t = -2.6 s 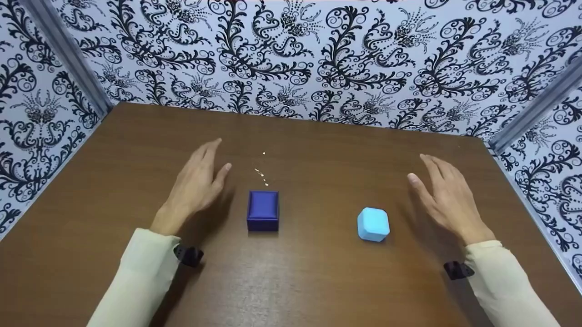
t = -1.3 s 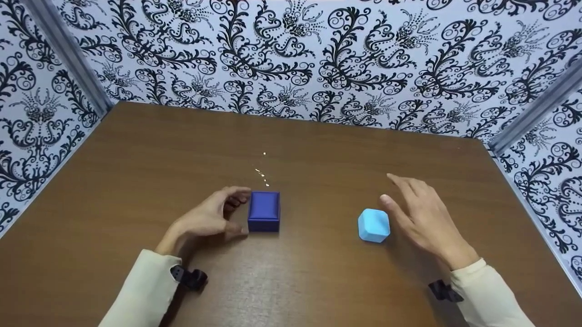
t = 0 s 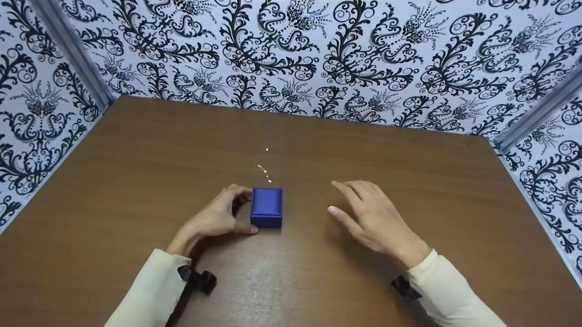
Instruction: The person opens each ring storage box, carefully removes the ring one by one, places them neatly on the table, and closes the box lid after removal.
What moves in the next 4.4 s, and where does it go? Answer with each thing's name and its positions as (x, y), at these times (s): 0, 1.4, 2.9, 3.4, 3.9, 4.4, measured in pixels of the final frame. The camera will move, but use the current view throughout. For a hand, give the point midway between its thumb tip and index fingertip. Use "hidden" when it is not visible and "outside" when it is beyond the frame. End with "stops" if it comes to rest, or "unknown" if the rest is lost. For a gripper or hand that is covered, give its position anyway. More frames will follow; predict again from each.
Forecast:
right hand: (334, 198) (282, 211) (274, 205) stops

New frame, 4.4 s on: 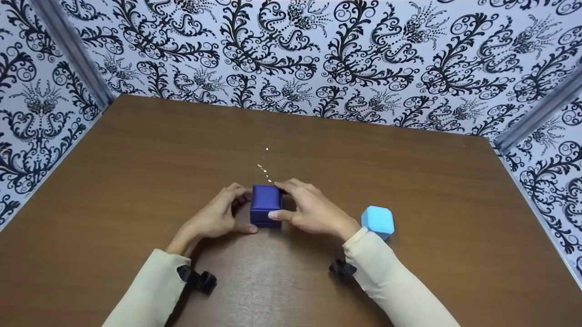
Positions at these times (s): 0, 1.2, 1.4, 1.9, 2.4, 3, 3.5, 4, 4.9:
right hand: (273, 202) (272, 196) (272, 195) (273, 195) (273, 193) (273, 191) (273, 187) stops

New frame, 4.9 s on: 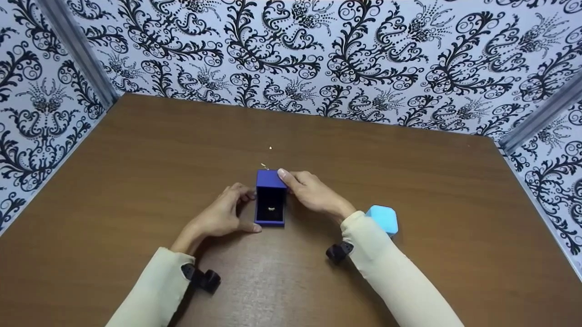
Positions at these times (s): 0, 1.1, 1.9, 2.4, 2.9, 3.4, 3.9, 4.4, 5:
right hand: (278, 183) (290, 183) (292, 192) (285, 209) (277, 212) (276, 211) (275, 212) (277, 216) (278, 218)

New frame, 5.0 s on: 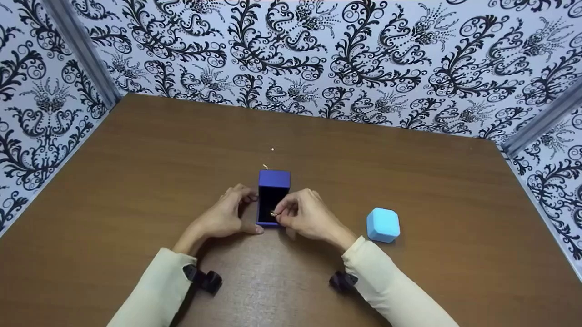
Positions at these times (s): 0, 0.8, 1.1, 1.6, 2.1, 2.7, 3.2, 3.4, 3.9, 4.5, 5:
gold ring: (274, 213) (272, 239) (272, 252) stops
right hand: (280, 219) (280, 245) (279, 257) (278, 262) (277, 262) (276, 240) (286, 207) (289, 197) (288, 185) (284, 186) (281, 187)

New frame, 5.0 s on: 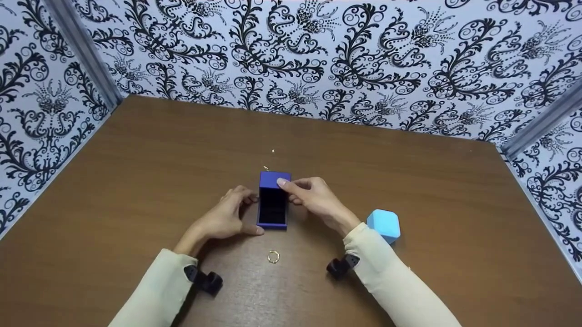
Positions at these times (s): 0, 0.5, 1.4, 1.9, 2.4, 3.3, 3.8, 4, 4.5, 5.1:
left hand: (264, 220) (265, 219) (264, 218) (264, 218) (265, 217) (264, 218) (265, 216) (265, 209) (286, 195) (348, 218)
right hand: (282, 189) (285, 189) (285, 196) (284, 204) (283, 211) (295, 211) (345, 207) (373, 209) (403, 225) (401, 231)

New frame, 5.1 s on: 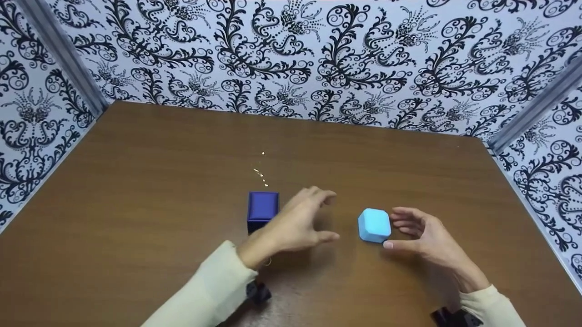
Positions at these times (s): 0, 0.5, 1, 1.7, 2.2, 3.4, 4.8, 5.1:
left hand: (339, 219) (362, 222) (378, 229) (378, 230) (381, 228) (381, 214) (365, 224) (371, 233)
right hand: (391, 229) (384, 231) (379, 233) (378, 235) stops

